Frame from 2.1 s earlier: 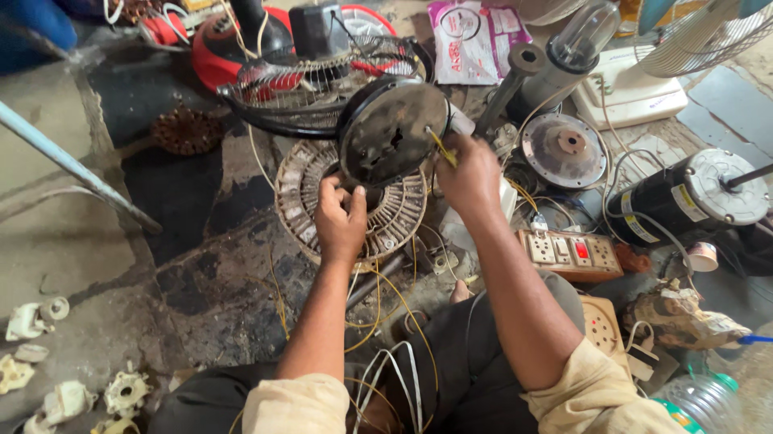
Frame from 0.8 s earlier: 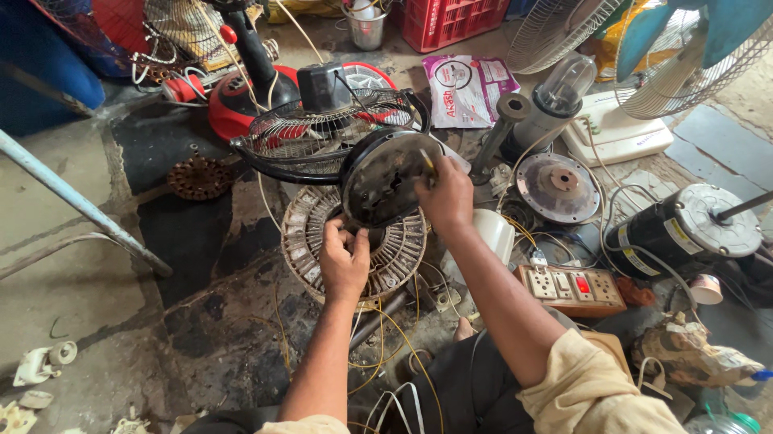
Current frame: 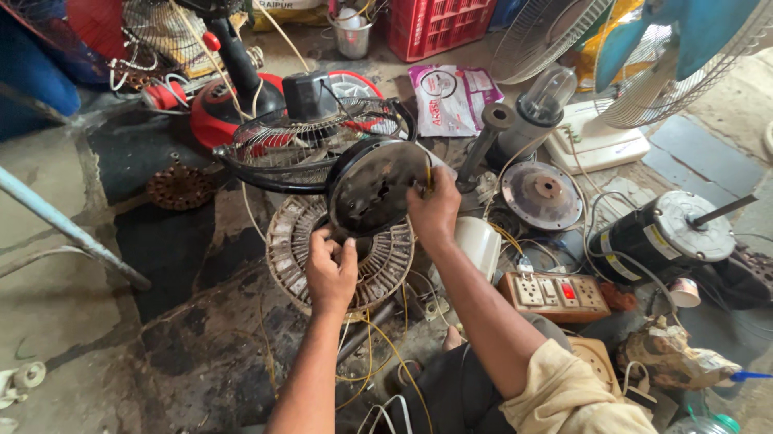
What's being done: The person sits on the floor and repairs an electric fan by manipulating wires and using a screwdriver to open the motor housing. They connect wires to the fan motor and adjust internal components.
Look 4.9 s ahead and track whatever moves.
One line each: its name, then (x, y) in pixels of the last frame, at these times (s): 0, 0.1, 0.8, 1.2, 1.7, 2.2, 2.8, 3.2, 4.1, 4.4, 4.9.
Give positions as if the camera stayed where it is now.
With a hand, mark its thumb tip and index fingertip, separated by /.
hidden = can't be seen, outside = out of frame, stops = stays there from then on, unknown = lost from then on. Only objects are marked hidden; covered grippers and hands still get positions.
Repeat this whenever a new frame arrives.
small yellow screwdriver: (428, 175) (428, 175) (438, 192) (478, 182) (473, 197) (489, 210) (481, 202) (484, 205) (513, 217) (492, 208) (547, 213)
round black cover plate: (379, 188) (379, 187) (380, 185) (381, 182) (377, 180) (353, 190) (331, 178) (104, 327) (208, 333) (182, 338) (177, 335)
white plastic motor cover: (476, 247) (476, 247) (476, 247) (476, 247) (476, 247) (476, 247) (476, 247) (476, 247) (476, 247) (476, 247) (495, 240)
left hand: (350, 241)/(334, 230) (350, 240)/(334, 230) (351, 239)/(334, 229) (353, 240)/(335, 228) (346, 240)/(336, 234) (312, 221)/(295, 213) (286, 225)/(275, 229) (98, 398)/(131, 392) (184, 356)/(183, 350) (185, 356)/(167, 367) (187, 316)/(171, 316)
right hand: (413, 187)/(426, 174) (413, 186)/(425, 175) (419, 188)/(423, 183) (458, 191)/(457, 185) (455, 200)/(448, 189) (492, 186)/(489, 171) (470, 189)/(461, 178) (470, 192)/(463, 185) (493, 203)/(488, 197) (471, 216)/(472, 213) (538, 220)/(539, 214)

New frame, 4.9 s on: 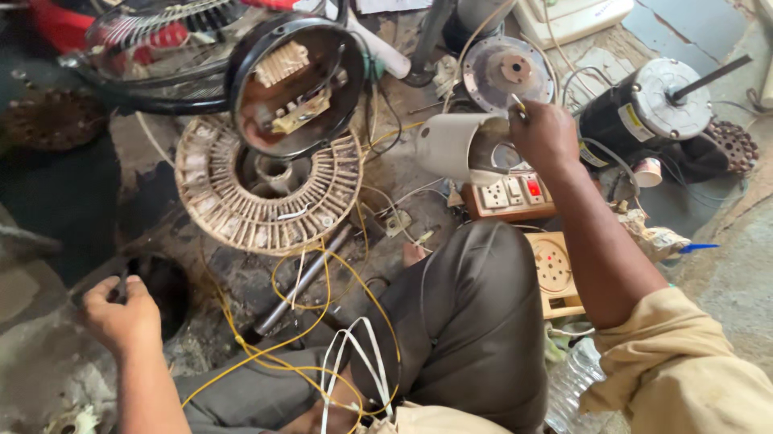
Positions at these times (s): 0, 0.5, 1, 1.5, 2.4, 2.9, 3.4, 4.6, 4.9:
small yellow screwdriver: (521, 108) (496, 131) (471, 154) (413, 132) (432, 133) (412, 85) (425, 96) (427, 84) (385, 125)
round black cover plate: (135, 299) (150, 307) stops
white plastic motor cover: (465, 147) (429, 185) (444, 182) (434, 185) (418, 195) stops
black power cord: (389, 121) (389, 121) (389, 121) (389, 121) (389, 121) (392, 115) (381, 112) (381, 112) (378, 103)
left hand: (135, 279)/(116, 282) (274, 181)/(255, 166) (418, 218)/(421, 179) (385, 225)/(405, 184) (352, 248)/(359, 220) (218, 266)/(184, 262) (222, 270)/(198, 263) (224, 263)/(206, 255) (224, 264)/(208, 255)
right hand: (511, 118)/(512, 111) (444, 193)/(442, 123) (463, 175)/(469, 151) (427, 132)/(418, 129) (434, 145)/(432, 135) (395, 85)/(393, 106) (395, 104)/(396, 108) (407, 102)/(403, 95) (391, 123)/(383, 118)

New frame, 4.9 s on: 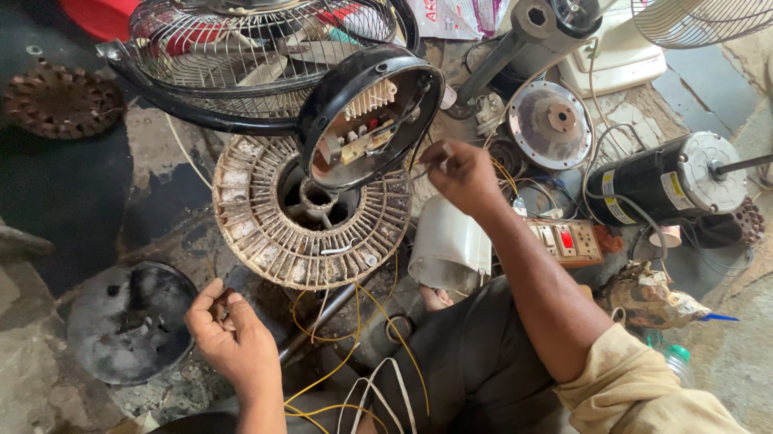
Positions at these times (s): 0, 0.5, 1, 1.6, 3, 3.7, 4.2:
small yellow screwdriver: (428, 170) (419, 158) (414, 155) (413, 162) (414, 172) stops
black table fan: (278, 60) (278, 60) (270, 69) stops
black power cord: (425, 147) (425, 136) (425, 122) (423, 117) (426, 123) stops
left hand: (236, 297)/(220, 285) (343, 250)/(340, 231) (385, 189)/(383, 186) (390, 189)/(376, 183) (393, 185)/(382, 188) (377, 190)/(379, 174) (386, 191)/(383, 189)
right hand: (433, 168)/(427, 162) (439, 182)/(422, 153) (440, 158)/(415, 150) (445, 156)/(431, 155) (434, 169)/(422, 162) stops

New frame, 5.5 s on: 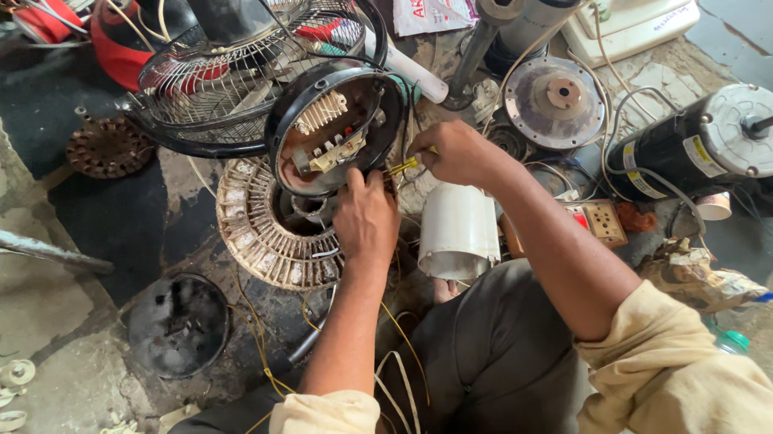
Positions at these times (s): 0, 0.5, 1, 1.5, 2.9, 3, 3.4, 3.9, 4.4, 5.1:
small yellow screwdriver: (406, 165) (407, 166) (400, 167) (408, 171) (395, 170) (395, 171) (406, 168) (413, 178) (438, 229) outside
black table fan: (260, 87) (255, 88) (252, 93) (263, 88) (260, 89) (260, 89) (256, 89) (252, 95) (249, 136) (249, 136)
looped white wire: (396, 386) (396, 386) (396, 386) (396, 386) (396, 386) (396, 386) (396, 386) (396, 386) (396, 386) outside
black power cord: (409, 115) (409, 115) (409, 114) (414, 135) (414, 135) (414, 135) (414, 135) (414, 135) (414, 135) hidden
left hand: (380, 195)/(373, 182) (366, 199)/(359, 186) (371, 199)/(366, 193) (378, 192)/(374, 178) (381, 191)/(377, 187) (383, 188)/(379, 190) (392, 194)/(383, 179) (390, 190)/(380, 182) (400, 246)/(404, 219) outside
right hand: (425, 160)/(413, 153) (432, 163)/(420, 154) (423, 164)/(408, 157) (425, 169)/(416, 162) (418, 168)/(400, 161) (420, 168)/(404, 161) (429, 162)/(421, 157) (431, 175)/(424, 170) (443, 232)/(432, 214) (361, 419)/(355, 409)

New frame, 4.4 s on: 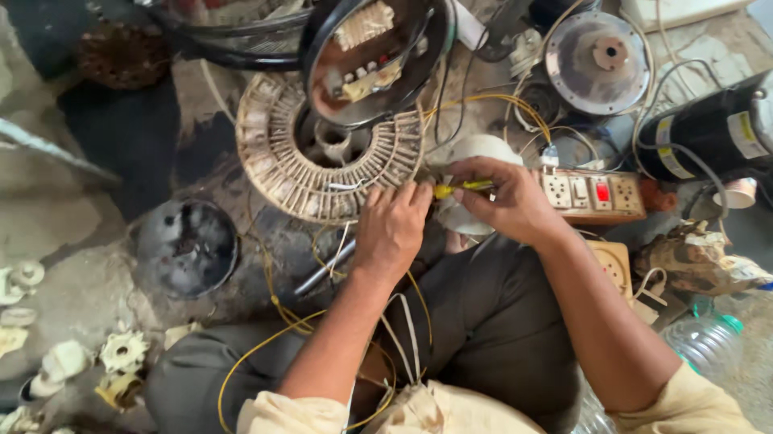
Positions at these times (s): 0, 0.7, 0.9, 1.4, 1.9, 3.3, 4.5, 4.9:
small yellow screwdriver: (453, 189) outside outside hidden hidden (298, 346) (326, 199) (146, 274)
long green-handled screwdriver: hidden outside outside outside hidden (502, 80) (510, 132) (482, 154)
looped white wire: (402, 332) (362, 408) (362, 386) (373, 365) (369, 380) (394, 348) stops
left hand: (415, 203)/(421, 175) outside outside outside unknown
right hand: (458, 193)/(448, 176) (363, 371)/(357, 361) (359, 406)/(347, 397) (390, 362)/(384, 350) (365, 357)/(357, 348) (428, 162)/(426, 151) (441, 172)/(439, 167) (422, 240)/(419, 236)

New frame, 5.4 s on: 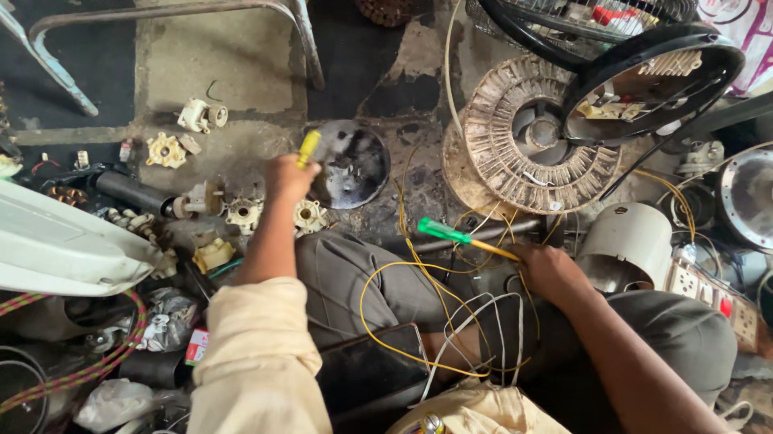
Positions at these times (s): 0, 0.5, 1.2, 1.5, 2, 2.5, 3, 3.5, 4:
small yellow screwdriver: (308, 148) (478, 197) (644, 160) (663, 170) (620, 159) (631, 147) (621, 153) (624, 161) (627, 170)
long green-handled screwdriver: (471, 242) (554, 263) stops
black table fan: (610, 36) (610, 36) (610, 36) (594, 8) (585, 13) (592, 18) (577, 16) (571, 21) (574, 13)
left hand: (315, 165)/(303, 164) (449, 191)/(448, 185) (582, 151)/(584, 129) (591, 124)/(585, 104) (599, 127)/(586, 111) (600, 123)/(593, 113) (594, 127)/(579, 132) (587, 121)/(573, 124) (568, 149)/(560, 142)
right hand: (516, 262)/(508, 247) (510, 226)/(506, 217) (681, 177)/(658, 177) (698, 169)/(688, 163) (610, 143)/(596, 139) (621, 129)/(609, 131) (613, 132)/(599, 141) (638, 125)/(611, 136) (696, 129)/(662, 135)

